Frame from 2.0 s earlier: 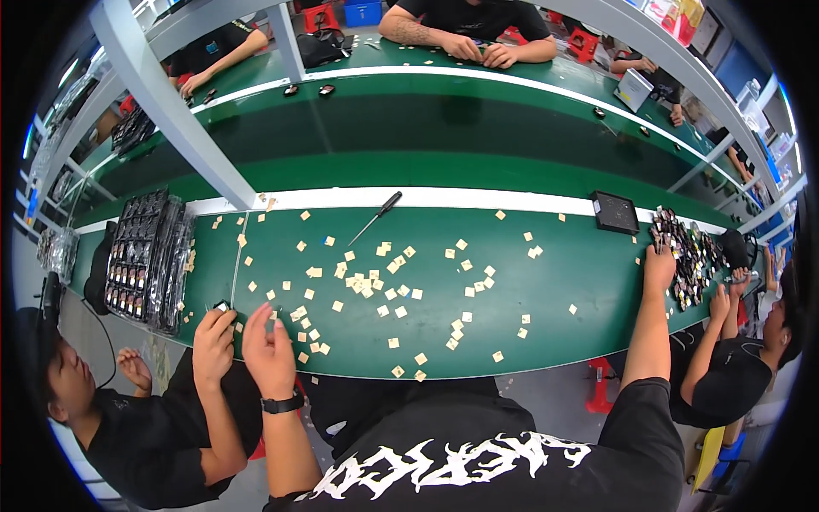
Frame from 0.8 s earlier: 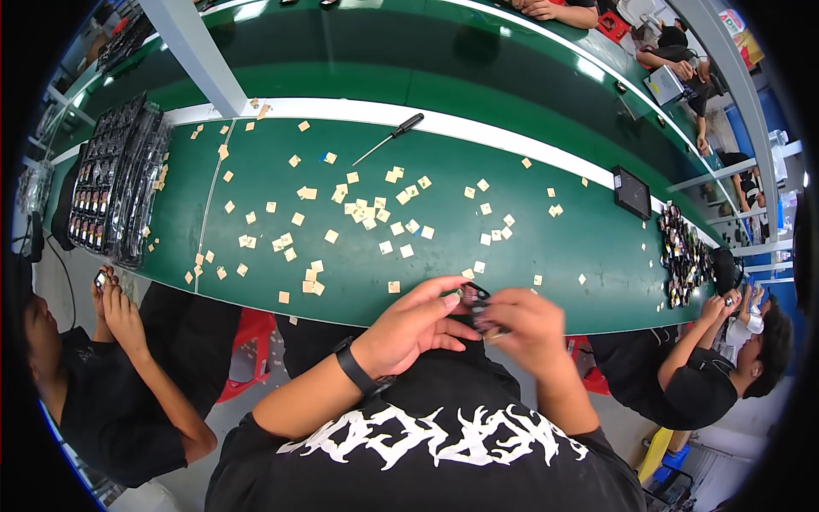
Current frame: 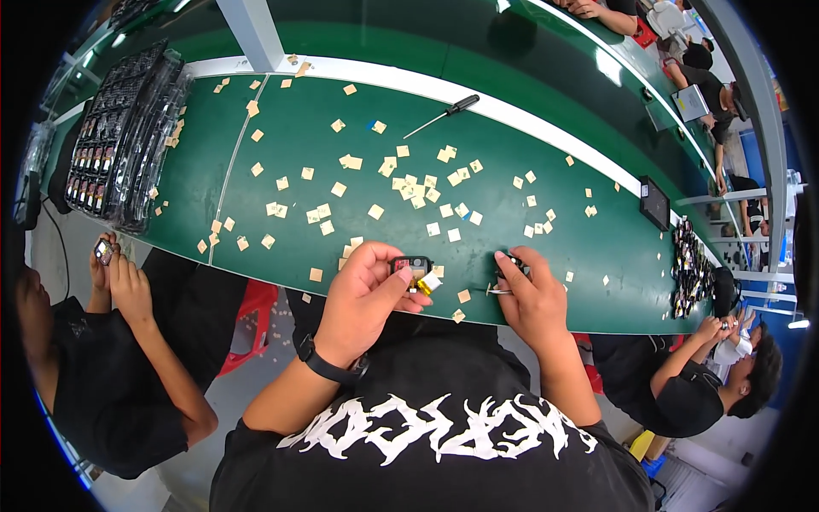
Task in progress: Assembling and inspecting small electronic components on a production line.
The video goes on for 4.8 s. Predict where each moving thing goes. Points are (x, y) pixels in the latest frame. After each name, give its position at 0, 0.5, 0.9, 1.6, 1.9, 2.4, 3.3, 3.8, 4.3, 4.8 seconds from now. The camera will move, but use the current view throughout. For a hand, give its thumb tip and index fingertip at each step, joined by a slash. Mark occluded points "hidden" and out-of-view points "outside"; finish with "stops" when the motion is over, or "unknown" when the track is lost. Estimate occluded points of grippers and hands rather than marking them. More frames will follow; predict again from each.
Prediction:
small black electronic module: (412, 271) (416, 267) (419, 274) (415, 273) (410, 271) (403, 268) (390, 262) (394, 269) (401, 272) (428, 292)
metal tweezers: (494, 292) (491, 294) (452, 279) (444, 282) (447, 282) (469, 279) (462, 270) (461, 250) hidden hidden
left hand: (406, 270)/(405, 263) (414, 280)/(408, 259) (412, 283)/(409, 266) (411, 280)/(408, 272) (410, 276)/(407, 265) (413, 278)/(418, 259) (409, 277)/(415, 258) (409, 281)/(417, 262) (411, 278)/(418, 252) (403, 315)/(434, 259)
right hand: (506, 283)/(500, 259) (485, 300)/(504, 299) (455, 295)/(475, 293) (451, 295)/(461, 287) (445, 298)/(455, 286) (435, 282)/(439, 280) (424, 272)/(422, 270) (421, 268)/(438, 265) (497, 282)/(512, 256) (500, 282)/(523, 249)

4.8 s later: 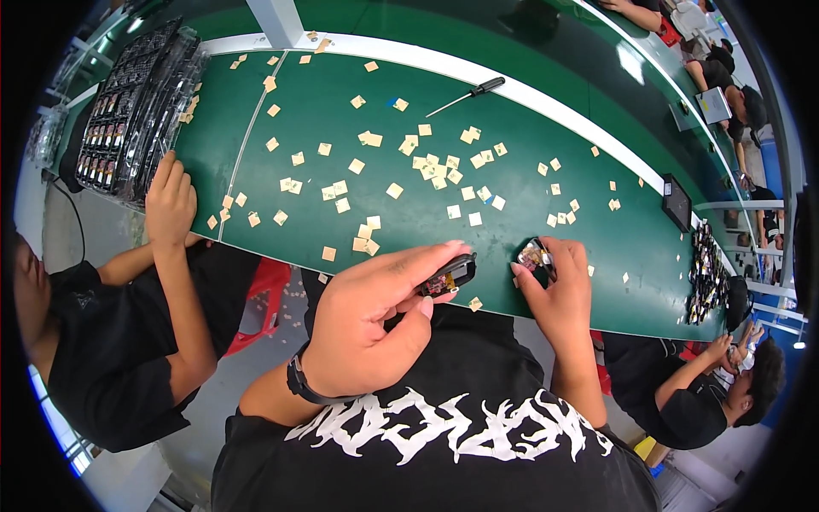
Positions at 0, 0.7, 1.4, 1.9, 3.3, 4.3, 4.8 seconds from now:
small black electronic module: (448, 275) (272, 153) (108, 227) stops
small black electronic module: (534, 256) (525, 273) (480, 252) (486, 255) (474, 258) (471, 259) (465, 254)
metal tweezers: hidden hidden (515, 275) (488, 259) (511, 278) (508, 247) hidden
left hand: (419, 299)/(455, 241) (276, 161)/(259, 140) (462, 266)/(473, 230) (463, 266)/(478, 229) (462, 266)/(478, 247) (455, 279)/(479, 242) (441, 279)/(471, 233)
right hand: (519, 272)/(545, 239) (492, 291)/(522, 252) (502, 277)/(518, 291) (494, 273)/(503, 267) (482, 274)/(482, 265) (469, 259)/(484, 256) (594, 251)/(583, 281)

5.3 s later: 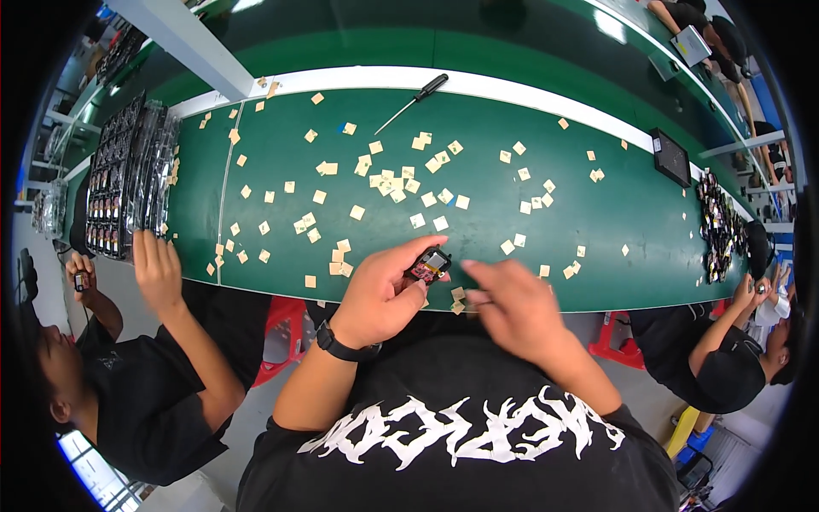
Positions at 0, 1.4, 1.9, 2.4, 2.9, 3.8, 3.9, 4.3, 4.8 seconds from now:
small black electronic module: (429, 266) (219, 219) (119, 283) stops
small black electronic module: hidden hidden hidden (710, 186) (588, 241) (379, 279) (363, 280) (336, 266) (356, 260)
small black electronic module: hidden hidden hidden hidden hidden (454, 213) (453, 212) (450, 213) (438, 215)
metal tweezers: hidden hidden hidden hidden (589, 289) (471, 259) (465, 255) (465, 256) (419, 269)
left hand: (419, 290)/(441, 240) (215, 226)/(205, 217) (240, 241)/(225, 228) (254, 246)/(251, 235) (486, 234)/(519, 231) (370, 266)/(378, 223) (349, 265)/(352, 216) (315, 255)/(327, 217) (354, 269)/(355, 236)
right hand: (479, 294)/(474, 264) (691, 214)/(706, 208) (704, 205)/(707, 186) (708, 206)/(713, 193) (594, 260)/(590, 243) (478, 229)/(464, 213) (473, 230)/(460, 217) (460, 237)/(456, 228) (420, 278)/(429, 265)

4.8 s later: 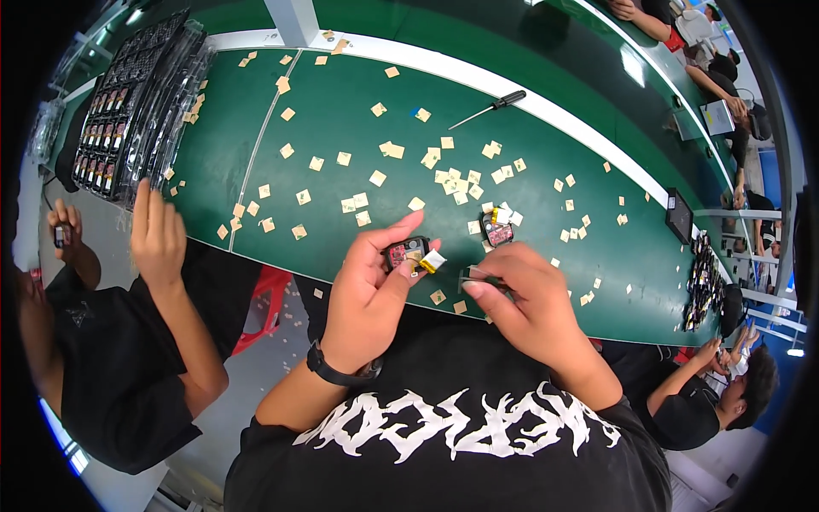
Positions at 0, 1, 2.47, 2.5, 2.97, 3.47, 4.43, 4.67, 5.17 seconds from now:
small black electronic module: (409, 255) (416, 269) (413, 280) (415, 280) (418, 291) (416, 306) (449, 314) (293, 206) (104, 236)
metal tweezers: (476, 276) (450, 285) (467, 277) (467, 277) (482, 268) (475, 277) (534, 227) (521, 218) (512, 209)
left hand: (406, 264)/(413, 230) (407, 269)/(414, 246) (418, 278)/(421, 258) (418, 279)/(422, 260) (423, 290)/(424, 270) (427, 295)/(431, 258) (419, 299)/(437, 268) (285, 214)/(284, 191) (221, 177)/(210, 167)
right hand: (475, 286)/(486, 274) (430, 287)/(442, 287) (435, 279)/(441, 284) (435, 279)/(440, 285) (436, 279)/(448, 282) (438, 285)/(441, 279) (508, 251)/(540, 201) (499, 251)/(521, 208) (492, 245)/(513, 198)

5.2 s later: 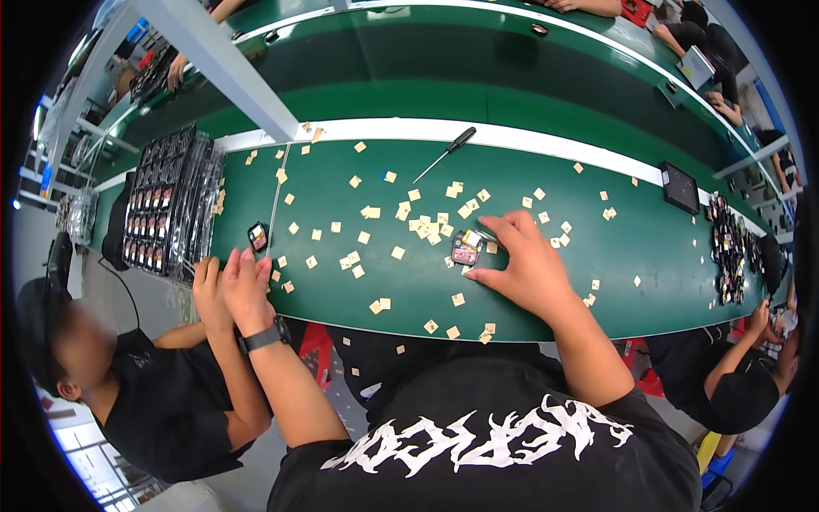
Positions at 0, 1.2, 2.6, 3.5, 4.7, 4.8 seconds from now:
small black electronic module: (467, 248) (455, 283) stops
metal tweezers: (488, 237) (500, 279) (489, 294) (485, 281) (481, 264) (484, 264)
left hand: (250, 254)/(242, 247) (454, 297)/(456, 266) (447, 284)/(456, 263) (454, 289)/(463, 267) (449, 292)/(462, 277) (450, 291)/(462, 276)
right hand: (477, 273)/(487, 227) (495, 291)/(501, 296) (468, 303)/(472, 288) (468, 291)/(467, 290) (461, 287)/(468, 290) (461, 285)/(466, 289)

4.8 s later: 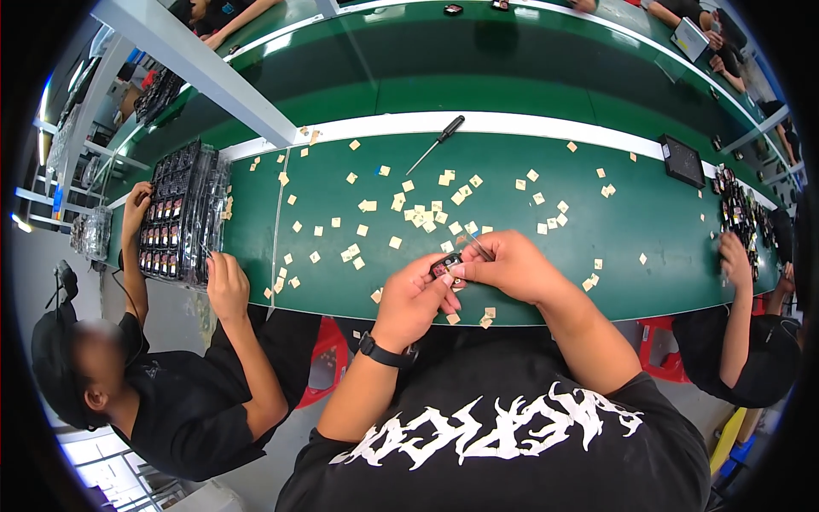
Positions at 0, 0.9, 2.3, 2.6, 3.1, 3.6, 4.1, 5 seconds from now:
small black electronic module: (447, 266) (489, 301) (493, 323) (482, 313) (493, 321) (490, 326) (492, 328) (496, 333)
metal tweezers: (479, 248) hidden (515, 325) (510, 334) (508, 341) (506, 344) (500, 351) (502, 363)
left hand: (448, 278)/(459, 262) (476, 320)/(496, 269) (486, 333)/(501, 305) (477, 317)/(493, 292) (480, 317)/(499, 295) (476, 320)/(498, 305) (477, 321)/(499, 305) (489, 325)/(499, 312)
right hand: (457, 271)/(463, 275) (547, 313)/(560, 306) (532, 334)/(530, 322) (540, 340)/(537, 332) (534, 347)/(533, 336) (527, 353)/(525, 337) (532, 361)/(523, 342) (530, 364)/(530, 347)

